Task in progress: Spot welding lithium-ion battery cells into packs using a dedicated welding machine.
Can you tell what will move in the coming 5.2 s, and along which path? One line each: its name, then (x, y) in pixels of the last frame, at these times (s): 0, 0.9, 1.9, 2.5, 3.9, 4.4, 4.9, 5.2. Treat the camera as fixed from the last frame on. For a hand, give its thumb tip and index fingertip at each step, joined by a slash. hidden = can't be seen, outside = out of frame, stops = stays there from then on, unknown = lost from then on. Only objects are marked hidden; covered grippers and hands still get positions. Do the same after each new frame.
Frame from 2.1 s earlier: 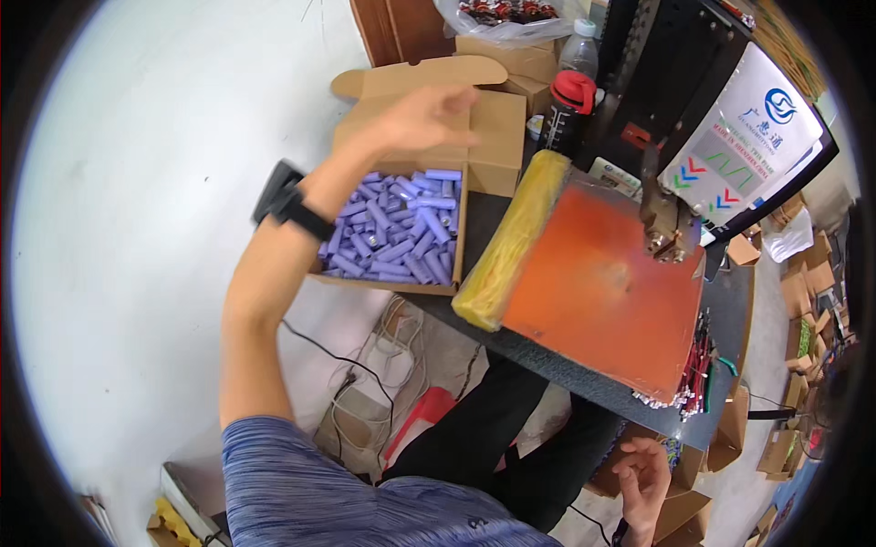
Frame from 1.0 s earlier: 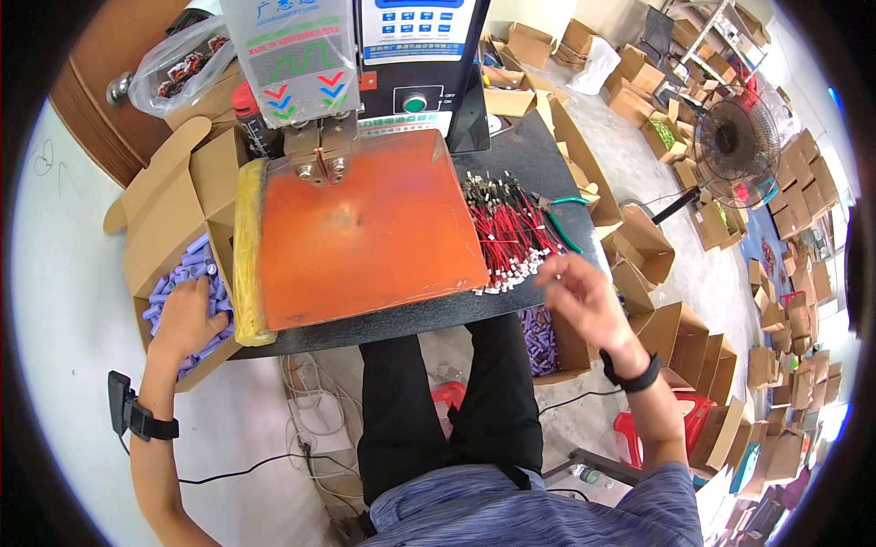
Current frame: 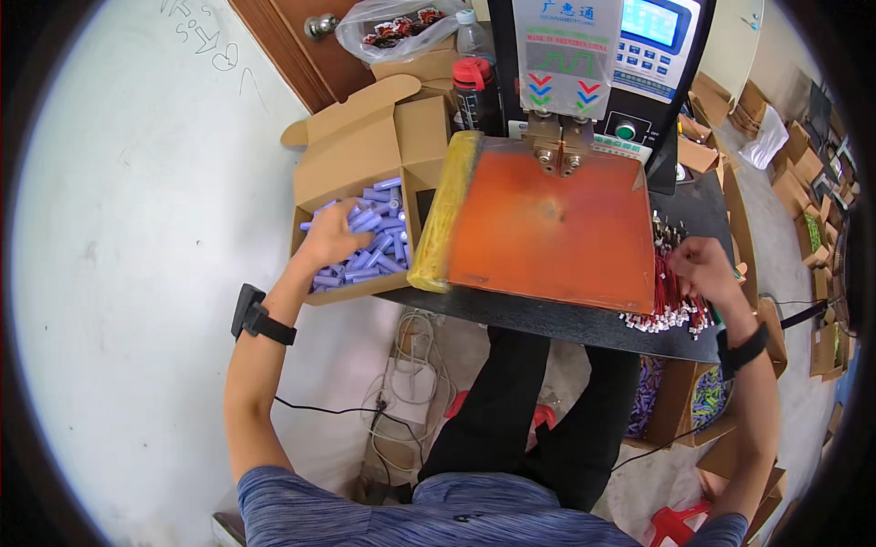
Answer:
bunch of purple battery cells: (355, 219) (412, 175) (534, 203) (522, 191) (532, 200) stops
red and black wire lead: (675, 260) (707, 235) (595, 176) (578, 183) (586, 181) (584, 185) stops
left hand: (370, 239)/(361, 208) (434, 173)/(441, 157) (545, 222)/(550, 193) (543, 197)/(543, 180) (551, 210)/(553, 191) stops
right hand: (674, 263)/(677, 268) (724, 241)/(719, 242) (580, 180)/(583, 185) (585, 189)/(585, 192) (589, 182)/(590, 182) (574, 189)/(575, 189) stops

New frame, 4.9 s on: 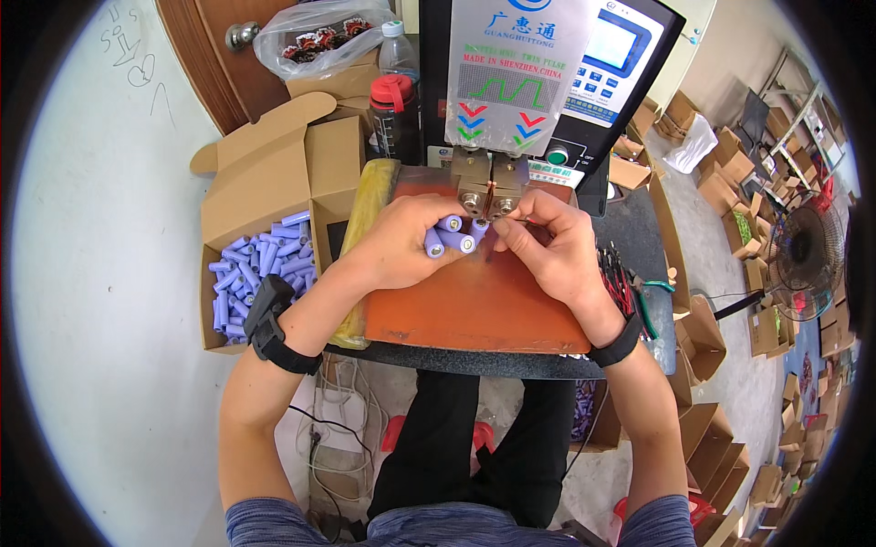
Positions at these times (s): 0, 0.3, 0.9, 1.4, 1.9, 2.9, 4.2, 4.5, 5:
bunch of purple battery cells: (452, 237) (452, 237) (449, 232) (448, 234) (448, 236) (453, 238) (434, 232) stops
red and black wire lead: (511, 223) (511, 223) (524, 210) (527, 200) (506, 237) (498, 242) (686, 325) hidden hidden
purple battery cell: (478, 231) (478, 232) (474, 227) (473, 226) (476, 228) (478, 231) (663, 333) hidden hidden
right hand: (500, 225)/(501, 223) (498, 227)/(501, 225) (506, 225)/(511, 216) (520, 200)/(517, 197) (518, 211)/(513, 205) (502, 226)/(506, 224) (685, 333)/(683, 330) (661, 368)/(661, 358) (576, 282)/(583, 279)

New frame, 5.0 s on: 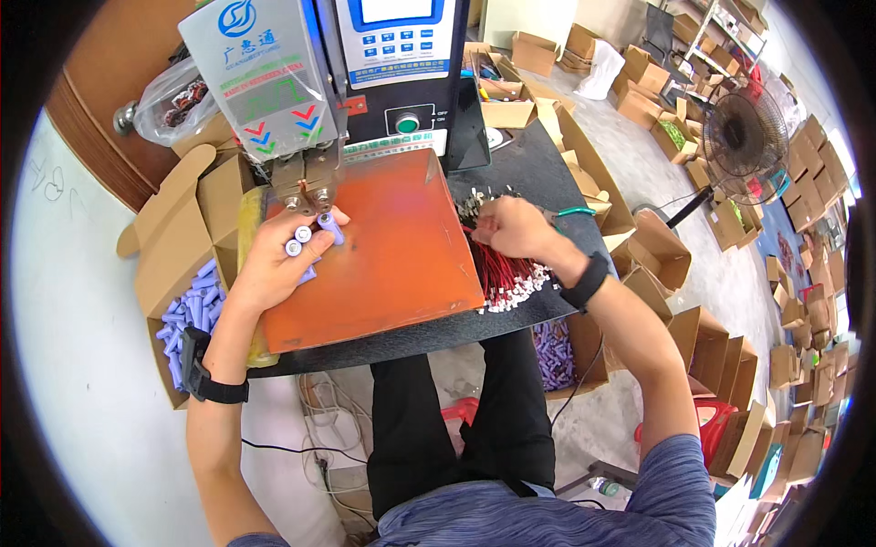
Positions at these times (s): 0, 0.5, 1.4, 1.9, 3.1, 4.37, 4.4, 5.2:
red and black wire lead: (474, 232) (542, 222) (371, 197) (380, 199) (376, 203) (359, 223) stops
right hand: (482, 236)/(489, 231) (542, 216)/(542, 214) (372, 196)/(354, 185) (367, 206)/(364, 203) (367, 208)/(365, 201) (366, 203)/(368, 199) (365, 205)/(366, 201) (356, 216)/(361, 207)

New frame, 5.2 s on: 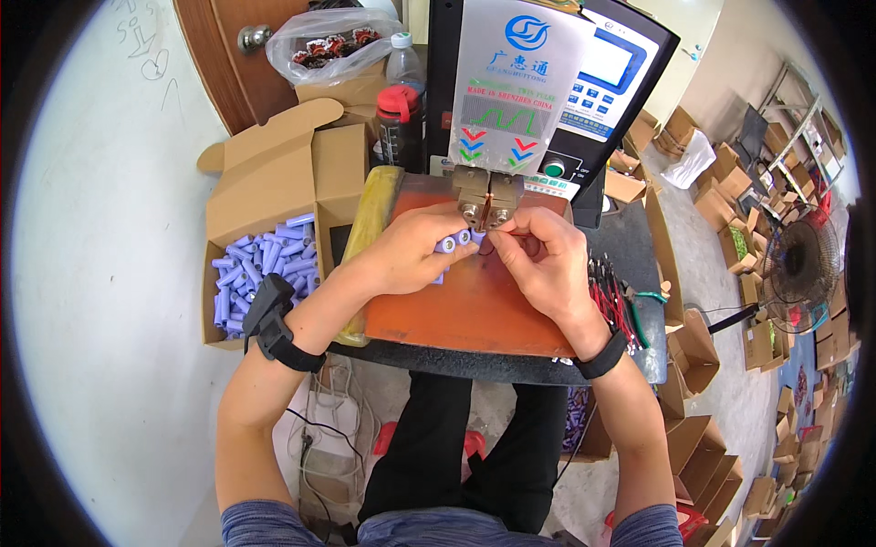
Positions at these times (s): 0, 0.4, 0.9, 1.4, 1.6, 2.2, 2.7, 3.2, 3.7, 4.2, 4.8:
red and black wire lead: (493, 245) (495, 244) (506, 232) (693, 359) hidden hidden hidden hidden hidden hidden hidden
purple battery cell: (478, 235) (478, 236) (484, 243) (670, 367) hidden hidden hidden hidden hidden hidden hidden
red and black wire lead: hidden hidden hidden hidden hidden (600, 309) (626, 304) (621, 301) (577, 243) (492, 218) (493, 227)
left hand: (477, 248)/(475, 239) (476, 251)/(476, 238) (474, 249)/(480, 226) (474, 256)/(480, 238) (474, 256)/(480, 238) (464, 250)/(474, 236) (467, 251)/(473, 238) (469, 254)/(473, 239) (460, 251)/(467, 239) stops
right hand: (494, 236)/(501, 230) (495, 236)/(501, 232) (507, 230)/(512, 229) (689, 368)/(692, 367) (678, 398)/(680, 387) (602, 312)/(609, 312) (628, 300)/(629, 293) (623, 265)/(621, 274) (591, 247)/(574, 239) (492, 217)/(494, 209) (484, 224)/(486, 226)

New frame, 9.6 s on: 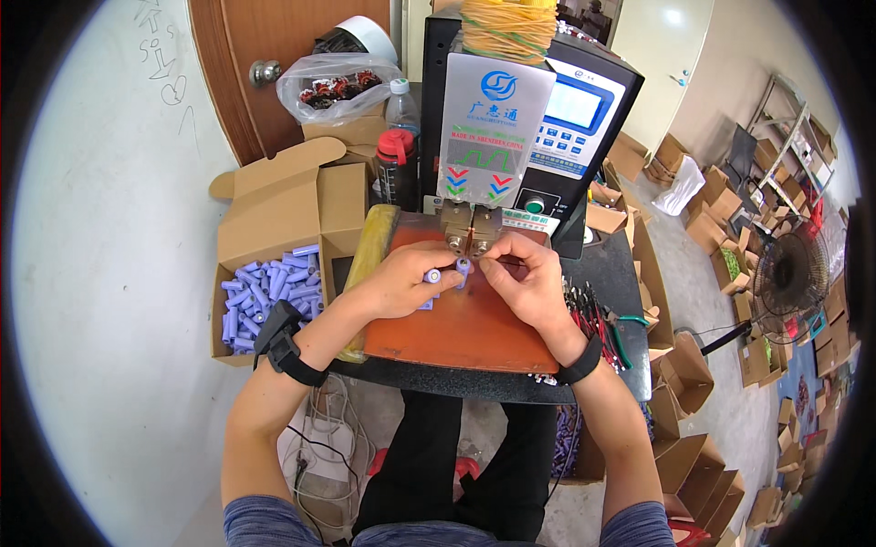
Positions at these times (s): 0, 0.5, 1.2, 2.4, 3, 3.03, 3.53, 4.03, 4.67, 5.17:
red and black wire lead: (498, 261) (494, 260) (494, 263) (495, 250) (483, 253) (484, 254) (484, 252) (480, 265) stops
right hand: (484, 264)/(484, 260) (480, 264)/(480, 260) (481, 268)/(483, 263) (485, 249)/(485, 240) (495, 241)/(494, 220) (497, 240)/(497, 218) (494, 243)/(496, 222) (480, 252)/(479, 251) (485, 264)/(487, 262) (483, 264)/(486, 261)

